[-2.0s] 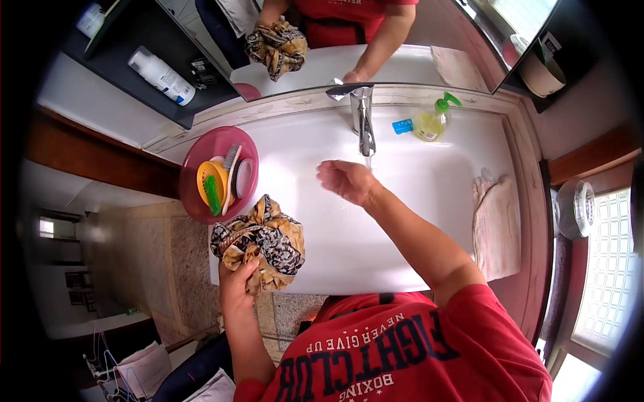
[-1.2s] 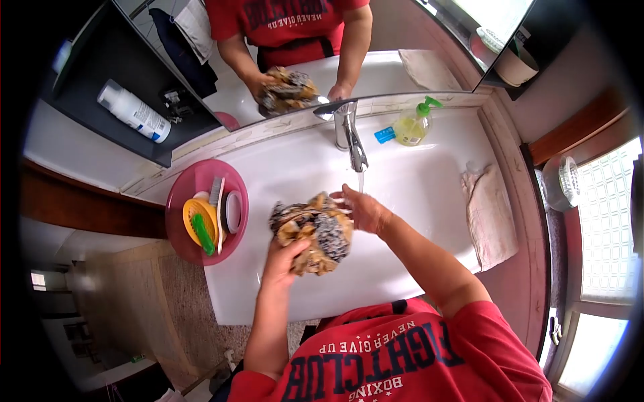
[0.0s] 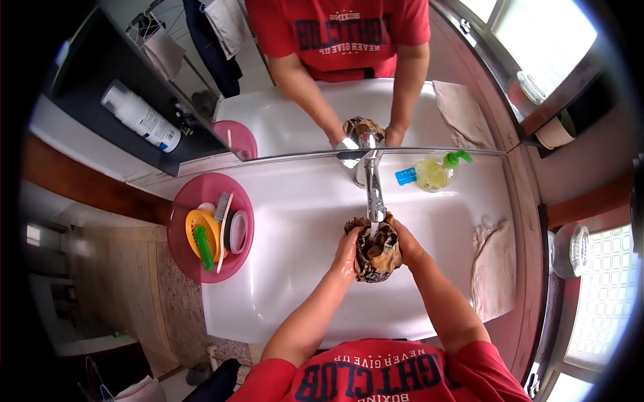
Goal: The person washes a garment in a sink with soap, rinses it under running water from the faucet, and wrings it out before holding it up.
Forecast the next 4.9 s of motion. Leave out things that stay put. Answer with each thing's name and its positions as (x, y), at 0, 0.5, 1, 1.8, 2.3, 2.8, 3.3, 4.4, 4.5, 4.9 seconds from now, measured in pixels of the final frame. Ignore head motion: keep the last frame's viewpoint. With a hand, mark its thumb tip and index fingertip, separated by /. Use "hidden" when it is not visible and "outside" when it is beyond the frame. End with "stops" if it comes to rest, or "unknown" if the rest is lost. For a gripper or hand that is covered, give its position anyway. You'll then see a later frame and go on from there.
yellow and black patterned garment: (374, 250) (363, 245) (374, 249) (374, 252) (369, 252) (349, 256) (365, 258) (373, 257) (377, 254) (360, 257)
left hand: (362, 226)/(372, 225) (341, 222)/(373, 226) (366, 225)/(369, 223) (366, 225)/(377, 231) (349, 228)/(361, 226) (328, 235)/(346, 232) (357, 226)/(371, 226) (363, 241)/(366, 233) (365, 246)/(361, 235) (340, 243)/(331, 235)
right hand: (384, 217)/(374, 221) (349, 268)/(348, 256) (383, 224)/(381, 222) (350, 252)/(354, 246) (389, 224)/(374, 227) (355, 240)/(356, 228) (356, 238)/(364, 237) (369, 236)/(376, 237) (379, 231)/(383, 232) (380, 245)/(390, 232)

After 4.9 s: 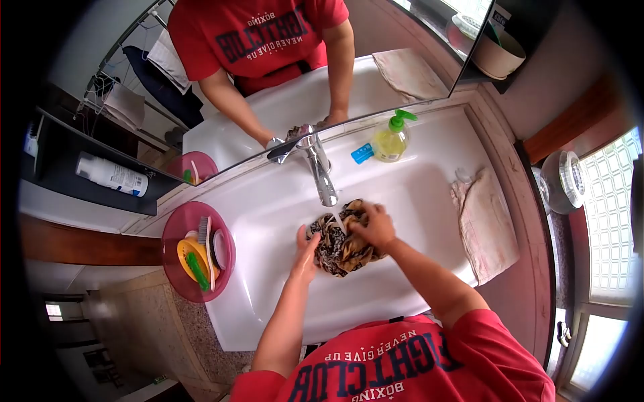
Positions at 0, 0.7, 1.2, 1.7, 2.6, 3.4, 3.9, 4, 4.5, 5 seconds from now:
yellow and black patterned garment: (342, 241) (344, 247) (340, 252) (346, 254) (344, 251) (343, 254) (344, 258) (341, 248) (336, 253) (351, 250)
left hand: (317, 233)/(310, 228) (327, 224)/(334, 221) (310, 224)/(318, 223) (334, 228)/(339, 224) (316, 229)/(337, 224) (317, 229)/(323, 227) (327, 222)/(335, 220) (327, 227)/(329, 222) (313, 226)/(308, 222) (332, 222)/(339, 218)
right hand: (358, 224)/(365, 209) (341, 216)/(347, 218) (343, 236)/(346, 221) (339, 224)/(345, 226) (321, 267)/(324, 257) (339, 243)/(343, 231) (328, 232)/(335, 230) (347, 216)/(351, 214) (335, 235)/(341, 221) (344, 215)/(349, 210)

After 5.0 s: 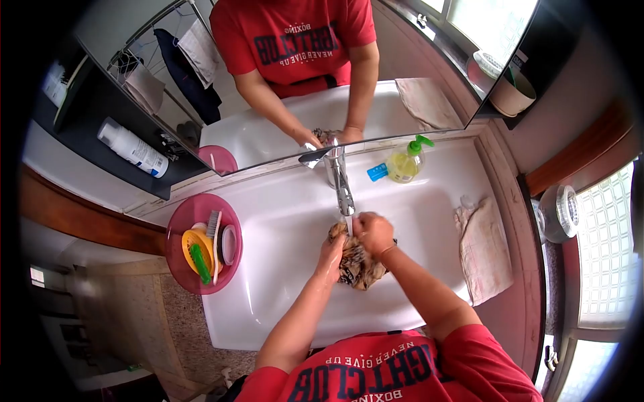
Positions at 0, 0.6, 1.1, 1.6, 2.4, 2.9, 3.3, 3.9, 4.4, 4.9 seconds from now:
yellow and black patterned garment: (357, 261) (337, 265) (351, 261) (351, 274) (362, 264) (359, 255) (344, 260) (345, 263) (326, 252) (348, 257)
left hand: (343, 232)/(349, 230) (316, 233)/(334, 237) (340, 238)/(343, 238) (331, 259)/(330, 261) (360, 235)/(359, 229) (314, 240)/(313, 233) (330, 244)/(319, 234) (332, 244)/(339, 241) (341, 281)/(331, 254) (307, 257)/(309, 248)
right hand: (355, 227)/(359, 223) (333, 259)/(334, 246) (351, 225)/(359, 206) (320, 252)/(315, 224) (362, 237)/(362, 235) (385, 230)/(383, 227) (356, 246)/(368, 226) (352, 245)/(358, 241) (367, 257)/(370, 240) (390, 245)/(394, 237)

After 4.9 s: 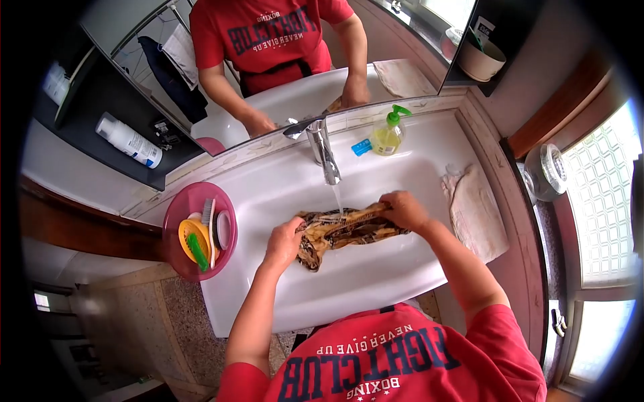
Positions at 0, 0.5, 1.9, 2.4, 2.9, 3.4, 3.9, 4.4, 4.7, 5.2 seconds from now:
yellow and black patterned garment: (340, 229) (340, 228) (346, 234) (332, 253) (338, 231) (353, 231) (342, 232) (355, 226) (337, 245) (339, 238)
left hand: (300, 233)/(301, 223) (285, 227)/(285, 218) (330, 247)/(322, 239) (314, 214)/(329, 218) (310, 212)/(316, 210) (321, 255)/(317, 232) (283, 230)/(288, 212) (351, 260)/(358, 244) (306, 268)/(311, 270) (278, 271)/(281, 270)
right hand: (380, 214)/(383, 206) (404, 205)/(402, 186) (379, 203)/(379, 194) (321, 243)/(319, 229) (373, 186)/(377, 184) (350, 236)/(348, 217) (383, 197)/(381, 197) (389, 217)/(392, 190) (375, 241)/(375, 227) (417, 214)/(418, 208)

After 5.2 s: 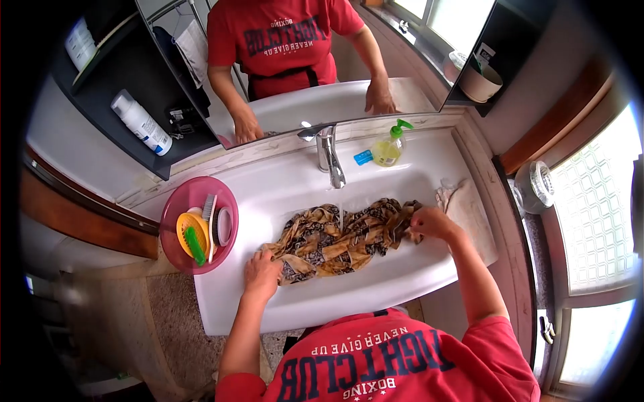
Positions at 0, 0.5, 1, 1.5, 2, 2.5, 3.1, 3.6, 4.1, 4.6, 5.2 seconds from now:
yellow and black patterned garment: (338, 241) (325, 242) (324, 252) (319, 230) (344, 239) (349, 239) (368, 201) (362, 230) (346, 244) (337, 243) (346, 236)
left hand: (276, 271)/(279, 270) (327, 249)/(333, 252) (332, 262)/(334, 253) (243, 204)/(251, 184) (329, 244)/(320, 224) (323, 241)/(318, 223) (254, 169)/(260, 155) (296, 208)/(301, 202) (331, 235)/(319, 223) (308, 211)/(317, 210) (323, 221)/(319, 217)
right hand: (412, 222)/(413, 217) (345, 251)/(347, 234) (350, 242)/(341, 228) (400, 235)/(394, 212) (385, 235)/(393, 230) (402, 208)/(398, 204) (494, 146)/(492, 136) (430, 191)/(429, 186) (353, 235)/(354, 212) (335, 230)/(338, 214) (374, 206)/(380, 204)

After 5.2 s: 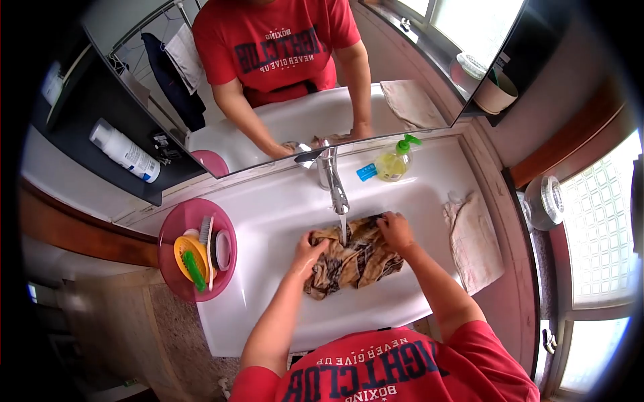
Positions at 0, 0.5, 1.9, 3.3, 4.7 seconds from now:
yellow and black patterned garment: (350, 255) (355, 258) (354, 269) (346, 265) (370, 262)
left hand: (325, 240)/(321, 234) (343, 233)/(340, 230) (433, 315)/(444, 300) (400, 267)/(395, 260) (348, 248)/(342, 248)
right hand: (379, 223)/(384, 220) (396, 246)/(399, 238) (336, 252)/(328, 243) unknown

